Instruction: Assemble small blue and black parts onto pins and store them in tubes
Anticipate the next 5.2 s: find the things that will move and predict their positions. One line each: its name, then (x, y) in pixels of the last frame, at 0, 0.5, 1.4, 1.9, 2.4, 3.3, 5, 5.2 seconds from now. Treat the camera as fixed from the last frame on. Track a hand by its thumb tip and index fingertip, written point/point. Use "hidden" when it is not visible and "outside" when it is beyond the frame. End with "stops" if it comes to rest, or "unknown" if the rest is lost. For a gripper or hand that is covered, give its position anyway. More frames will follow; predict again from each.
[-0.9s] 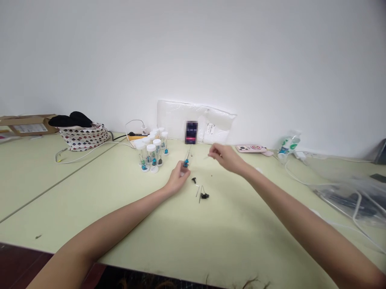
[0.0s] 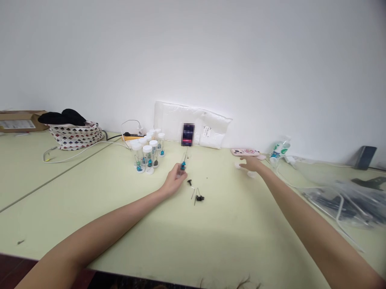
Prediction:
clear tube with blue part: (184, 162) (189, 163) (186, 166) (185, 167) (188, 171) (183, 174) (132, 162) (131, 163)
white tube cap: (238, 165) (213, 149) (203, 157) (202, 161) (196, 161) (187, 164) (129, 150) (128, 151)
left hand: (186, 174)/(186, 170) (187, 175)/(189, 172) (186, 176)/(189, 172) (185, 177)/(188, 173) (188, 181)/(192, 178) (191, 176)/(186, 183) (139, 174)/(132, 171) (156, 184)/(157, 178)
right hand: (240, 163)/(239, 158) (215, 150)/(211, 150) (203, 155)/(194, 152) (203, 160)/(194, 154) (200, 163)/(193, 159) (191, 165)/(182, 159) (265, 163)/(269, 166) (266, 162)/(270, 167)

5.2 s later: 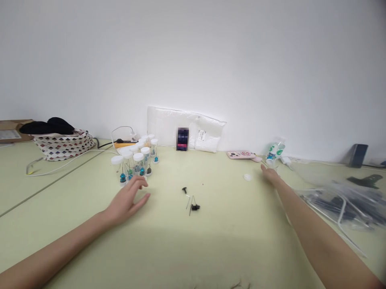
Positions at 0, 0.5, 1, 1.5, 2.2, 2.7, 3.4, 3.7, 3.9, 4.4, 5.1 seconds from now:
black round part: (195, 207) (195, 207) (195, 207) (195, 207) (189, 196) (179, 181) (182, 189) (182, 190) (184, 196) (185, 199) (188, 204)
bent metal pin: (191, 206) (191, 206) (191, 206) (191, 206) (191, 206) (191, 206) (196, 208) (195, 202) (195, 195) (193, 201) (194, 200)
left hand: (146, 195)/(147, 188) (185, 194)/(190, 185) (182, 195)/(191, 189) (183, 193)/(188, 191) (191, 199)/(190, 197) (182, 182)/(182, 181) (187, 193)/(184, 188) (187, 196)/(183, 190) (189, 202)/(186, 195) (190, 205)/(187, 199) (195, 212)/(193, 204)
right hand: (262, 165)/(266, 170) (226, 168)/(228, 161) (218, 177)/(218, 175) (199, 217)/(194, 205) (197, 207)/(194, 200) (197, 207)/(194, 203) (197, 206)/(196, 208) (200, 200)/(200, 203) (200, 195)/(202, 199) (199, 197)/(197, 203) (198, 195)/(197, 190)

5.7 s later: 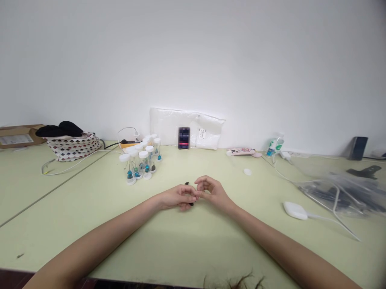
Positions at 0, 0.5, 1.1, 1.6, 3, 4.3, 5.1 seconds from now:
black round part: (191, 203) (188, 186) (179, 176) (180, 176) (180, 178) (181, 178) (184, 179)
bent metal pin: (192, 180) (188, 172) (175, 165) (177, 166) (177, 167) (177, 167) (181, 168)
left hand: (196, 199)/(197, 199) (190, 182)/(191, 183) (179, 171)/(182, 172) (179, 172)/(183, 173) (180, 172)/(184, 175) (180, 172)/(184, 175) (183, 174)/(187, 176)
right hand: (198, 191)/(196, 184) (206, 178)/(205, 165) (196, 199)/(193, 199) (199, 197)/(199, 199) (210, 177)/(206, 179) (210, 180)/(203, 179) (208, 179)/(201, 178)

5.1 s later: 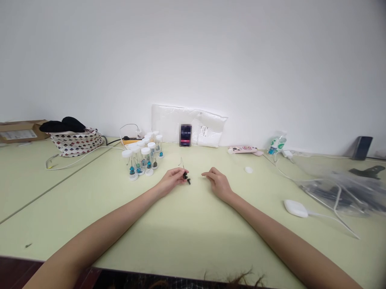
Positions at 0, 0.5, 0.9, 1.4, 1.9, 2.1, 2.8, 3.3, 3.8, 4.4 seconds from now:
black round part: (185, 176) (192, 183) (192, 184) (192, 183) (192, 184) stops
bent metal pin: (183, 165) (191, 171) (191, 172) (191, 171) (193, 172) (193, 172) (193, 174) stops
tiny dark screw: (202, 175) (195, 180) (194, 180) hidden hidden hidden hidden hidden hidden hidden
left hand: (184, 171)/(189, 173) (191, 185)/(195, 181) (192, 185)/(194, 182) (192, 185)/(195, 182) (192, 186)/(193, 183) (192, 186)/(193, 183) stops
right hand: (209, 176)/(202, 175) (203, 183)/(194, 179) (203, 183)/(194, 180) (202, 184)/(194, 181) (202, 184)/(194, 182) (201, 184)/(196, 183) (201, 184)/(199, 186) stops

